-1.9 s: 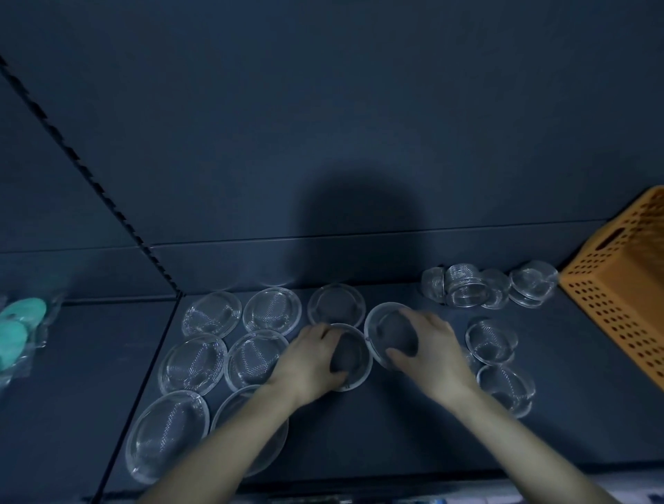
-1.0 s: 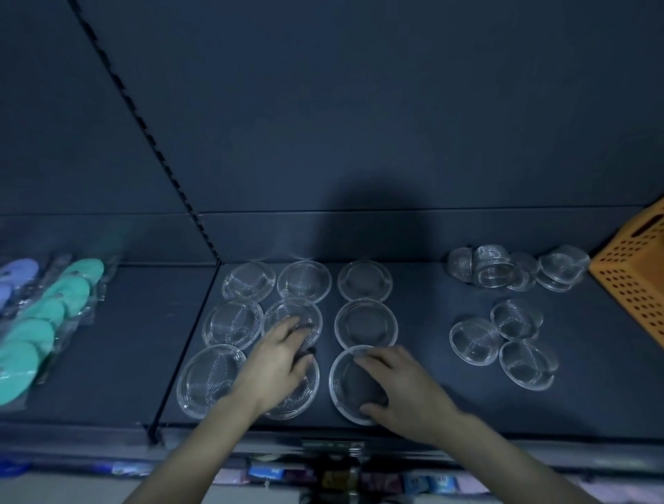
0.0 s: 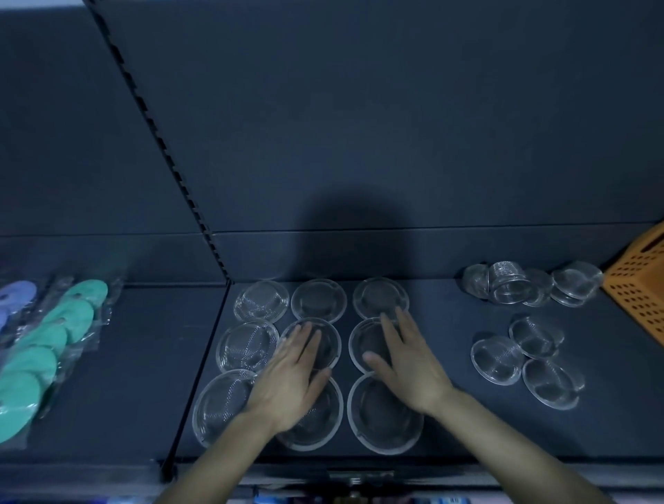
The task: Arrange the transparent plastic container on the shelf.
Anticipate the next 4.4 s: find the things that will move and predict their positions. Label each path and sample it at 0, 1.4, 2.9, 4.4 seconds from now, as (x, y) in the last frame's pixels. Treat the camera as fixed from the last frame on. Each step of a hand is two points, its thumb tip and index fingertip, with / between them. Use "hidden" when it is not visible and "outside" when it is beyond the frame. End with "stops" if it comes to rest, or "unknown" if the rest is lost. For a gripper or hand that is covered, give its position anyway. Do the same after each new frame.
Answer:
small clear plastic cup: (476, 281) (476, 281) (459, 291) (454, 289)
small clear round plastic container: (511, 290) (511, 290) (529, 295) (457, 319)
small clear plastic cup: (505, 275) (505, 275) (531, 305) (501, 291)
left hand: (328, 367)/(316, 324) (468, 339)/(467, 316) (461, 298)/(450, 266) (464, 326)/(445, 311)
right hand: (365, 351)/(384, 309) (543, 330)/(535, 318) (541, 294)/(523, 268) (499, 297)/(492, 267)

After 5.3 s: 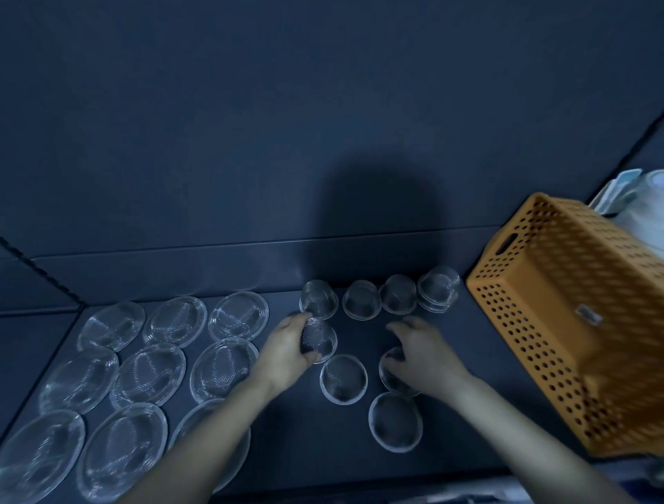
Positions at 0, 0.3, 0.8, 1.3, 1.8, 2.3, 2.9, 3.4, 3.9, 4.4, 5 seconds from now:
small clear round plastic container: (402, 371) (396, 353) (372, 338) stops
small clear round plastic container: (343, 379) (343, 379) (343, 379) (347, 385) (328, 391) stops
small clear round plastic container: (395, 421) (395, 421) (395, 421) (396, 423) (382, 399) (379, 389) stops
small clear round plastic container: (439, 286) (439, 286) (439, 286) (439, 286) (439, 286) (439, 286) (442, 284) (422, 333) stops
small clear round plastic container: (436, 298) (436, 298) (436, 298) (436, 298) (436, 298) (436, 298) (436, 298) (436, 298) (436, 298) (444, 301) (437, 379)
left hand: (320, 352)/(309, 309) (320, 356)/(310, 312) (325, 355)/(313, 313) (354, 390)/(359, 349) (337, 402)/(342, 354) (345, 360)/(340, 336) (348, 354)/(345, 330) (348, 363)/(344, 328) (348, 363)/(343, 329) (340, 367)/(335, 341) (341, 372)/(334, 338)
right hand: (383, 353)/(387, 321) (388, 356)/(391, 334) (362, 347)/(369, 313) (380, 432)/(378, 381) (370, 409)/(369, 364) (393, 350)/(400, 315) (433, 287)/(454, 261) (414, 341)/(424, 313) (417, 315)/(434, 291) (440, 306)/(453, 285) (432, 386)/(443, 351)

